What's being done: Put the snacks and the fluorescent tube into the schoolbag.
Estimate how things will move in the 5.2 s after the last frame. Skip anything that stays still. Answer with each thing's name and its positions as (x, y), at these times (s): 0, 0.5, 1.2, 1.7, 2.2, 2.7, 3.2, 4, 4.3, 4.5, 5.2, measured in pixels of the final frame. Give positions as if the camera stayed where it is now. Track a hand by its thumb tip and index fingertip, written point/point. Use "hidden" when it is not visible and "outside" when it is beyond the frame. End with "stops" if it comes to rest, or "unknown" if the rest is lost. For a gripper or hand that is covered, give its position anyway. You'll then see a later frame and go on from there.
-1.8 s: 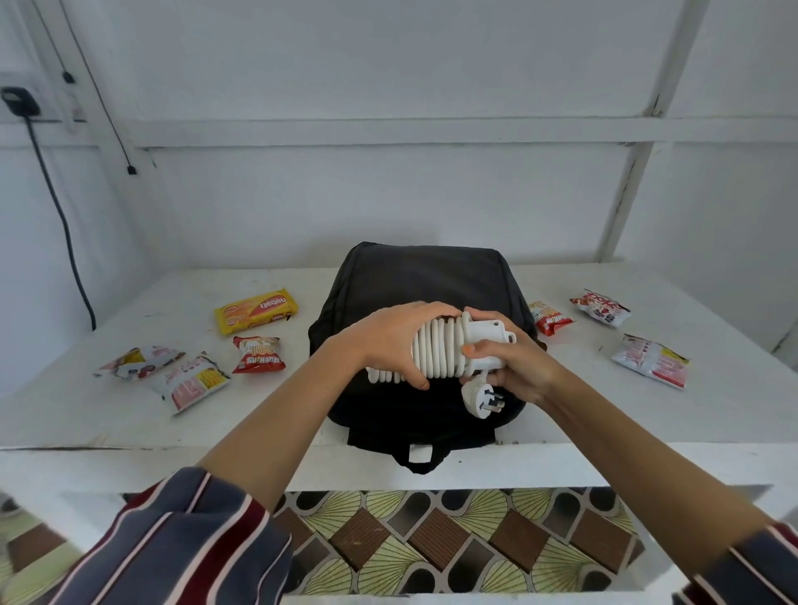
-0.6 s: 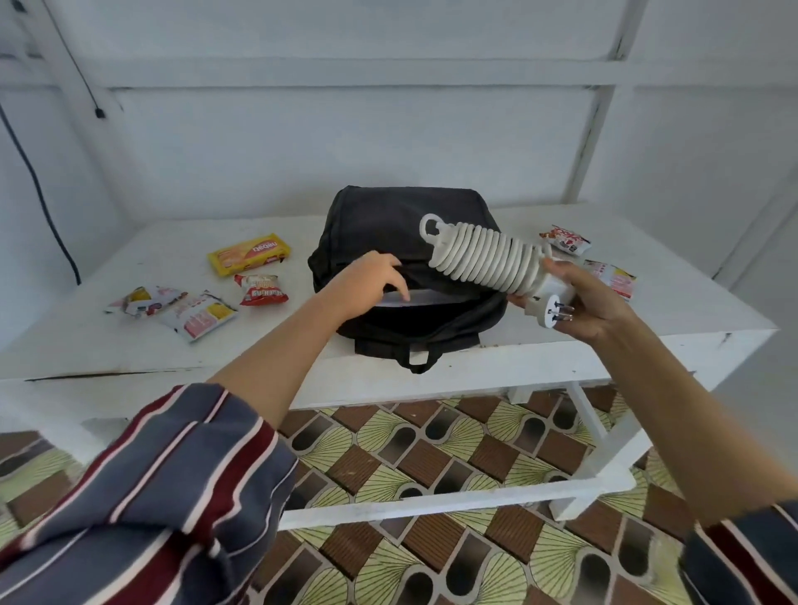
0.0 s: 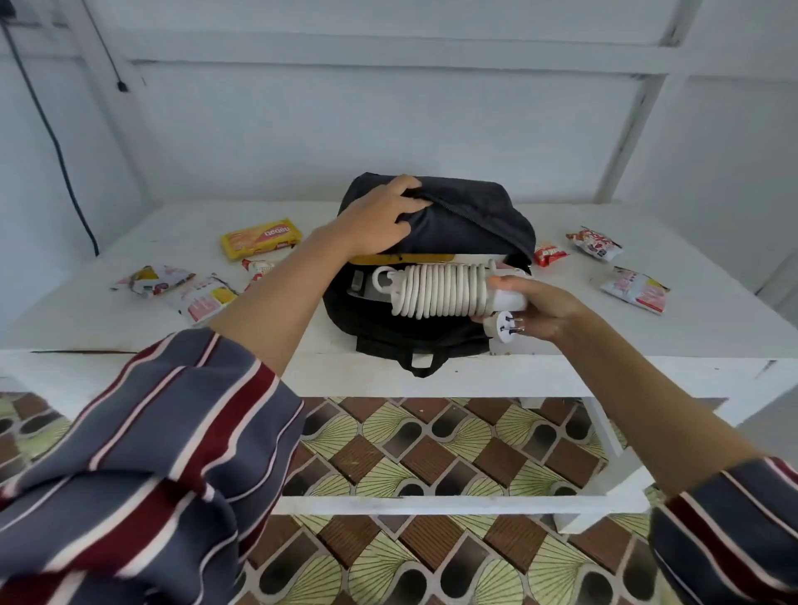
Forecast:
white power strip with coiled cord: (451, 291) (448, 274) stops
left hand: (404, 215)/(428, 199) (419, 204)/(431, 187) (424, 298)/(445, 230) (439, 228)/(453, 205) (434, 305)/(454, 246) (447, 290)/(447, 240) (438, 292)/(466, 237) (434, 289)/(465, 246) (435, 290)/(467, 244) (438, 293)/(469, 249) (453, 282)/(470, 255)
right hand: (486, 282)/(474, 269) (474, 267)/(474, 260) (469, 266)/(470, 258) (466, 268)/(470, 262) (473, 257)/(468, 260) (500, 266)/(476, 263) (498, 264)/(466, 271) (464, 285)/(462, 278) (468, 295)/(504, 260) (471, 292)/(494, 250) (447, 320)/(441, 295)

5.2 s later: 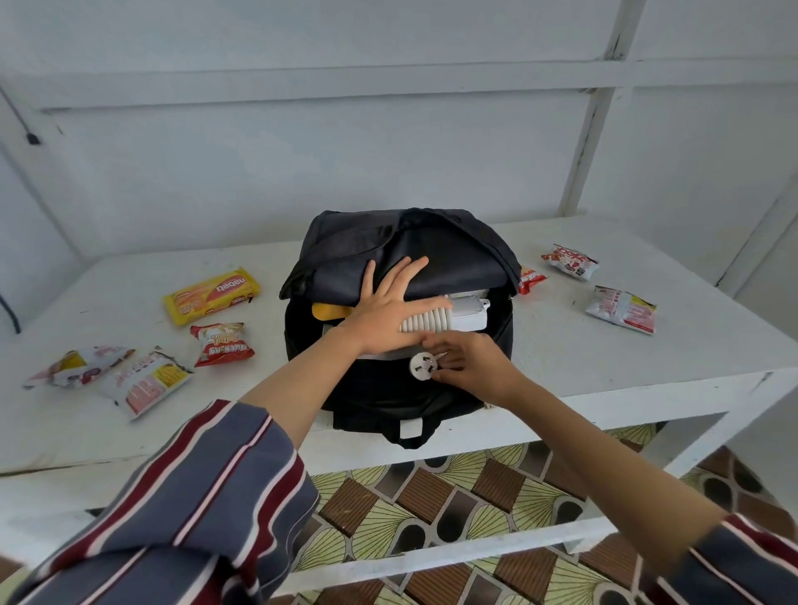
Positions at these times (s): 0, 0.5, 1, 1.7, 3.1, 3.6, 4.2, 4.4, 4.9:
left hand: (434, 330)/(449, 297) (433, 333)/(450, 297) (426, 336)/(449, 299) (402, 342)/(399, 301) (400, 323)/(391, 304) (418, 329)/(427, 325) (388, 366)/(387, 327) (378, 353)/(381, 333) (280, 312)/(282, 300)
right hand: (433, 376)/(422, 347) (433, 376)/(417, 349) (459, 324)/(456, 293) (451, 331)/(446, 290) (446, 336)/(455, 297) (511, 340)/(511, 314) (469, 338)/(464, 315) (468, 325)/(465, 315) (349, 288)/(342, 265)

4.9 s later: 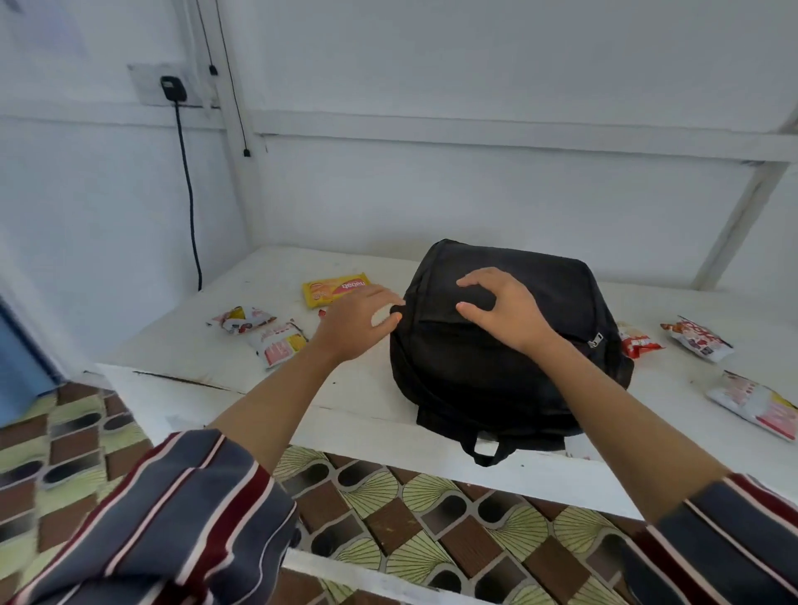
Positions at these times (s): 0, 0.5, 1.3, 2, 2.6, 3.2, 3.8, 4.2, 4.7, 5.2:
red and white snack packet: (336, 327) (332, 324) (336, 316) (492, 273) (528, 286) (540, 292) (537, 314) (529, 320) (512, 335) (494, 320)
white, pink and yellow snack packet: (279, 343) (282, 340) (288, 330) (432, 268) (490, 272) (492, 270) (465, 269) stops
left hand: (398, 311)/(400, 303) (294, 345)/(292, 317) (300, 347)/(307, 315) (443, 297)/(452, 256) (486, 300)/(495, 271) (481, 298)/(485, 282) (467, 325)/(480, 329) (460, 306)/(480, 313) (462, 291)/(484, 288) (464, 296)/(485, 295)
right hand: (459, 305)/(457, 285) (317, 333)/(319, 303) (333, 340)/(327, 314) (485, 293)/(478, 257) (522, 301)/(519, 264) (532, 308)/(532, 267) (531, 334)/(544, 295) (531, 341)/(534, 304) (523, 351)/(513, 320) (501, 342)/(503, 304)

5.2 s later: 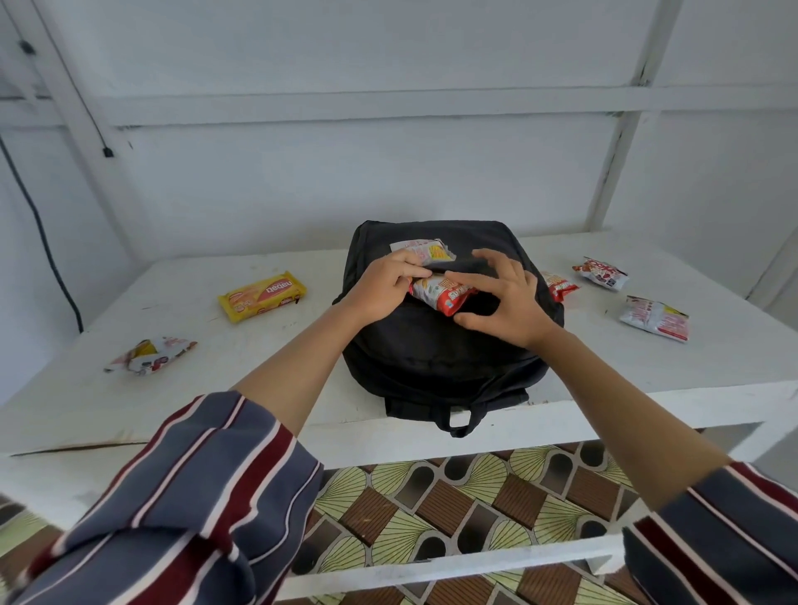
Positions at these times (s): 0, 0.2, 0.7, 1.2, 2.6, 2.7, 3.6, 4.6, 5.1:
red and white snack packet: (441, 293) (438, 292) (435, 276) hidden hidden hidden (433, 269) hidden hidden
white, pink and yellow snack packet: (423, 251) (423, 251) (423, 251) (423, 251) (410, 227) (423, 217) (439, 298) (427, 273) (423, 269)
left hand: (406, 275)/(426, 270) (406, 273)/(426, 268) (409, 270)/(429, 263) (410, 272)/(429, 262) (409, 297)/(425, 286) (403, 296)/(422, 283) (408, 279)/(424, 257) stops
right hand: (454, 313)/(447, 276) (450, 302)/(449, 289) (442, 292)/(438, 284) (434, 290)/(425, 275) (426, 245)/(415, 234) (441, 237)/(433, 224) (467, 312)/(449, 299) (445, 311)/(428, 290) (438, 300)/(422, 300)

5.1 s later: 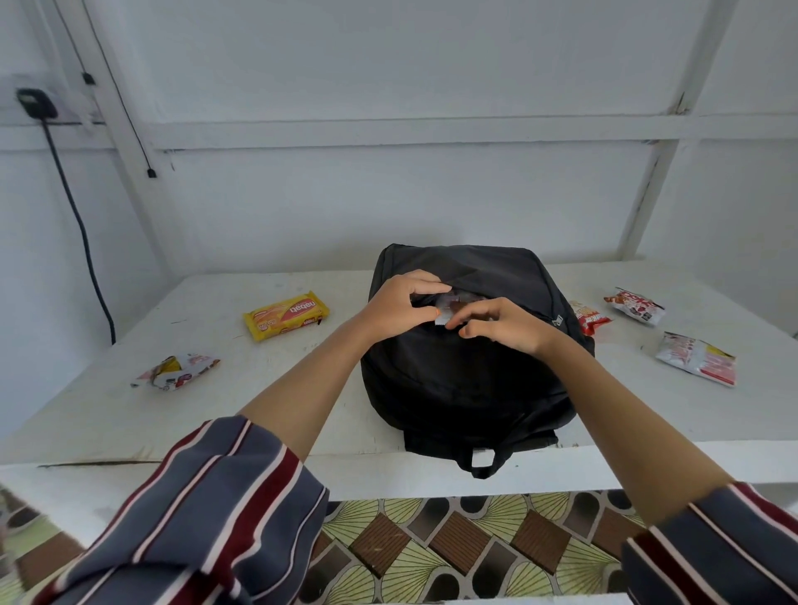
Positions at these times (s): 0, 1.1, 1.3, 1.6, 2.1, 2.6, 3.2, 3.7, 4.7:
black backpack: (474, 349) (475, 346) (476, 323) stops
crumpled white snack packet: (176, 371) (176, 371) (176, 371) (176, 371) (185, 364) (199, 346) (215, 330) (273, 272) (443, 275)
yellow Nabati wafer pack: (286, 316) (286, 316) (286, 316) (286, 316) (274, 315) (286, 324) (301, 328) (355, 275) (479, 269)
left hand: (435, 311)/(449, 287) (429, 327)/(442, 317) (369, 300)/(379, 293) (269, 319)/(276, 311) (213, 373)/(214, 342) (215, 363)/(225, 343) (233, 345)/(243, 326) (297, 290)/(304, 265) (448, 295)/(453, 267)
right hand: (464, 331)/(447, 330) (464, 327)/(452, 308) (435, 299)/(419, 282) (319, 306)/(307, 289) (276, 334)/(267, 305) (286, 340)/(272, 317) (294, 349)/(284, 311) (346, 295)/(338, 248) (481, 301)/(473, 251)

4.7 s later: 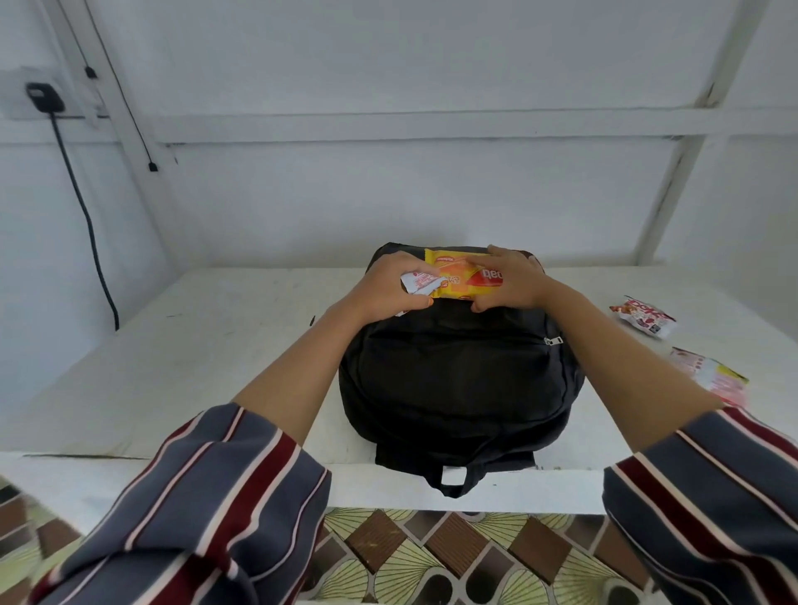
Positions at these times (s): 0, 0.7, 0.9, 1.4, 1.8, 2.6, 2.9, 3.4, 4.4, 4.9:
crumpled white snack packet: (420, 283) (430, 283) (437, 297) (463, 338) (466, 356) (444, 357) (441, 356) (439, 327) (444, 311) (455, 314)
left hand: (431, 302)/(439, 272) (444, 300)/(443, 249) (454, 312)/(450, 253) (431, 329)/(448, 322) (423, 330)/(451, 318) (427, 296)/(446, 282) (428, 297)/(447, 284) (429, 293)/(452, 284) (427, 289)/(445, 280) (427, 293)/(445, 286)
right hand: (468, 309)/(464, 255) (444, 313)/(436, 258) (443, 321)/(431, 276) (480, 341)/(469, 311) (482, 368)/(467, 330) (469, 348)/(458, 334) (461, 341)/(447, 324) (462, 341)/(451, 318) (449, 320)/(453, 307) (483, 286)/(476, 259)

